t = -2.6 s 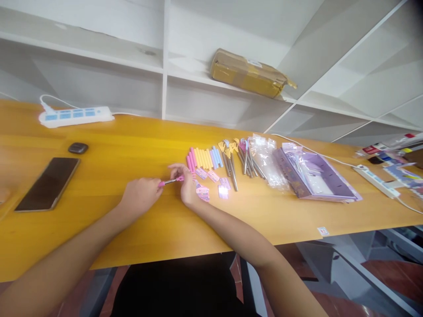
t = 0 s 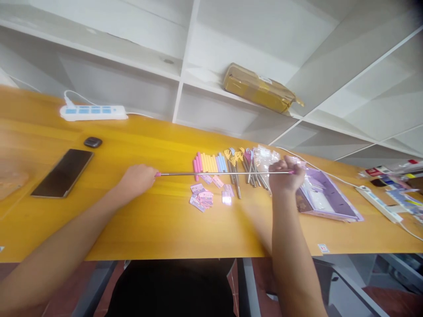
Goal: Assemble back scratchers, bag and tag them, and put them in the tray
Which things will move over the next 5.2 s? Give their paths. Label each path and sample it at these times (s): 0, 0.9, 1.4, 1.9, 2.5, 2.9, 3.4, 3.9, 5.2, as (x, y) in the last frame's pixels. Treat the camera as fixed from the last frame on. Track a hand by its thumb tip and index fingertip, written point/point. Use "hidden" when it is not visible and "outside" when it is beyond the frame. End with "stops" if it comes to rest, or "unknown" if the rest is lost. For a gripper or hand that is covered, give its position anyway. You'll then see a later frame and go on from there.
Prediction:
pink telescopic back scratcher: (223, 173) (172, 181) (173, 180) (178, 175) (195, 177) (255, 183) (251, 184) (230, 179) (183, 182)
left hand: (152, 176)/(153, 181) (164, 183)/(160, 192) (162, 181)/(158, 191) (162, 179)/(158, 189) (166, 180)/(161, 190) (165, 179)/(161, 185) (163, 181)/(159, 188) (164, 186)/(161, 193) (182, 191)/(171, 198)
right hand: (296, 160)/(286, 160) (186, 166)/(169, 172) (187, 163)/(171, 169) (209, 155)/(186, 168) (232, 157)/(217, 160) (356, 180)/(351, 181) (347, 180)/(340, 183) (300, 158)/(286, 163) (189, 168)/(179, 178)

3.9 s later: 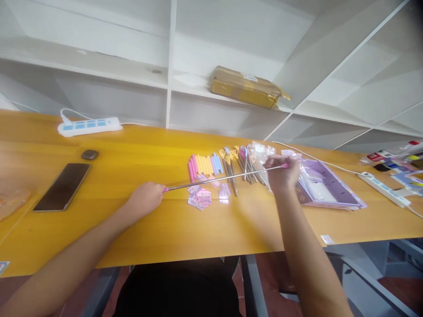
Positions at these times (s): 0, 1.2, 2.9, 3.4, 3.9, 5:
pink telescopic back scratcher: (223, 178) (177, 185) (183, 183) (181, 179) (171, 170) (202, 179)
clear plastic bag: hidden hidden (288, 160) (278, 98) (128, 170) (133, 170)
left hand: (161, 190)/(159, 198) (177, 194)/(168, 202) (179, 193)/(171, 200) (180, 197)/(180, 195) (172, 184)/(170, 181) (158, 171)/(157, 167)
right hand: (290, 151)/(277, 158) (181, 171)/(173, 182) (307, 151)/(303, 148) (253, 131)/(248, 125) (161, 191)/(161, 190) (208, 181)/(217, 192)

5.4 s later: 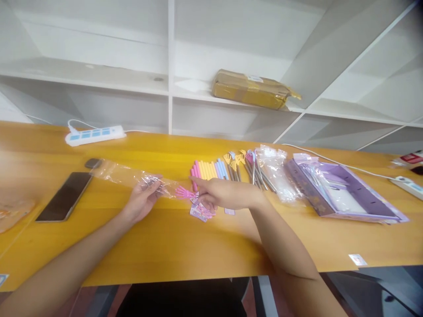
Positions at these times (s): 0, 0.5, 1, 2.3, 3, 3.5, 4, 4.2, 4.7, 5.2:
pink telescopic back scratcher: (194, 195) (187, 196) (185, 188) (168, 191) (170, 191) (165, 191) (157, 189) (156, 187) (148, 181) (156, 184)
clear plastic bag: (137, 180) (136, 180) (133, 177) (136, 182) (134, 172) (145, 179) (149, 184) (150, 184) (147, 182) (151, 181)
left hand: (160, 183)/(159, 178) (168, 190)/(167, 187) (161, 183)/(161, 179) (170, 192)/(167, 190) (167, 190)/(164, 189) (171, 193)/(169, 193) (177, 205)/(177, 203) (178, 205)/(177, 205) (169, 191)/(167, 190) (174, 198)/(174, 198)
right hand: (205, 199)/(186, 183) (196, 200)/(184, 169) (204, 199)/(210, 199) (187, 196)/(196, 202) (207, 210)/(208, 210) (195, 210)/(200, 205) (183, 211)/(186, 201) (180, 210)/(184, 202) (187, 206)/(183, 195) (181, 198)/(181, 200)

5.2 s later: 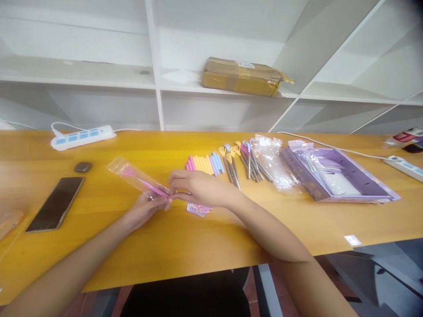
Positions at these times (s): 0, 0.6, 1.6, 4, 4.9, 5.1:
pink telescopic back scratcher: (147, 184) (149, 184) (158, 193) (184, 221) (182, 243) (181, 246)
clear plastic bag: (141, 181) (147, 183) (154, 188) (182, 214) (181, 241) (181, 246)
left hand: (167, 197)/(168, 197) (166, 199)/(170, 201) (178, 222)/(178, 219) unknown
right hand: (173, 197)/(174, 198) (170, 197)/(170, 198) (173, 222)/(178, 226) (182, 212)/(187, 213) (179, 238)/(186, 236) (180, 242)/(186, 240)

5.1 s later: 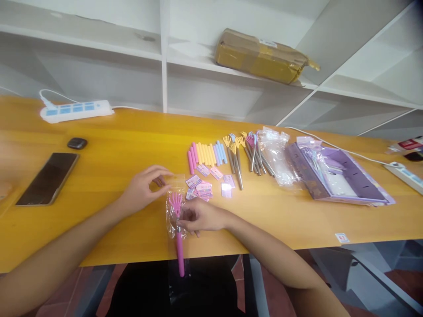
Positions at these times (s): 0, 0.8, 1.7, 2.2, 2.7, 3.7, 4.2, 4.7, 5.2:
pink telescopic back scratcher: (178, 231) (179, 235) (182, 240) (183, 238) (184, 243) (184, 245) stops
clear plastic bag: (178, 231) (178, 234) (181, 232) (182, 235) (183, 240) (183, 243) stops
small purple paper tag: (192, 181) (192, 181) (192, 181) (190, 171) (187, 180) (186, 179) (186, 186) stops
left hand: (171, 186)/(173, 179) (164, 175)/(161, 176) (170, 181)/(177, 180) (167, 183)/(178, 179) (166, 186)/(179, 180) (165, 186)/(178, 180) (169, 188)/(182, 181) stops
right hand: (178, 228)/(184, 226) (185, 211)/(195, 216) (199, 179)/(204, 181) (197, 176)/(200, 177) (194, 179)/(197, 179) (193, 181)/(197, 181) (196, 185)/(191, 182) stops

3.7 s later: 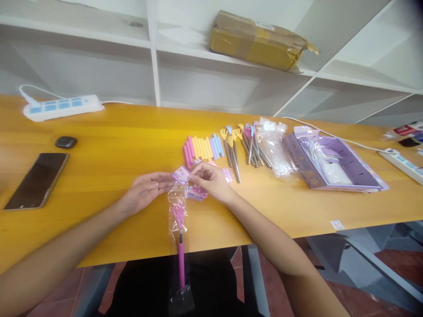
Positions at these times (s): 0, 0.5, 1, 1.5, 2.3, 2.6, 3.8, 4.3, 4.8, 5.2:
pink telescopic back scratcher: (181, 241) (181, 243) (181, 243) (180, 244) (178, 244) (178, 245) (175, 250) stops
clear plastic bag: (180, 240) (180, 240) (180, 241) (179, 241) (177, 241) (177, 242) (174, 247) stops
small purple paper tag: (181, 175) (181, 182) (181, 184) (181, 184) (180, 191) (180, 192) stops
left hand: (160, 183)/(172, 176) (164, 185)/(177, 178) (164, 184)/(177, 177) (165, 185)/(179, 175) (165, 187)/(180, 177) (166, 188)/(179, 179) (176, 201)/(178, 191) (179, 200)/(176, 196) stops
right hand: (189, 177)/(192, 176) (191, 180)/(186, 178) (192, 181)/(184, 179) (192, 182)/(184, 180) (189, 179)/(189, 178) (188, 180)/(190, 181) (189, 201)/(187, 203) (187, 195)/(187, 195) (178, 200)/(181, 200) (180, 202)/(183, 204)

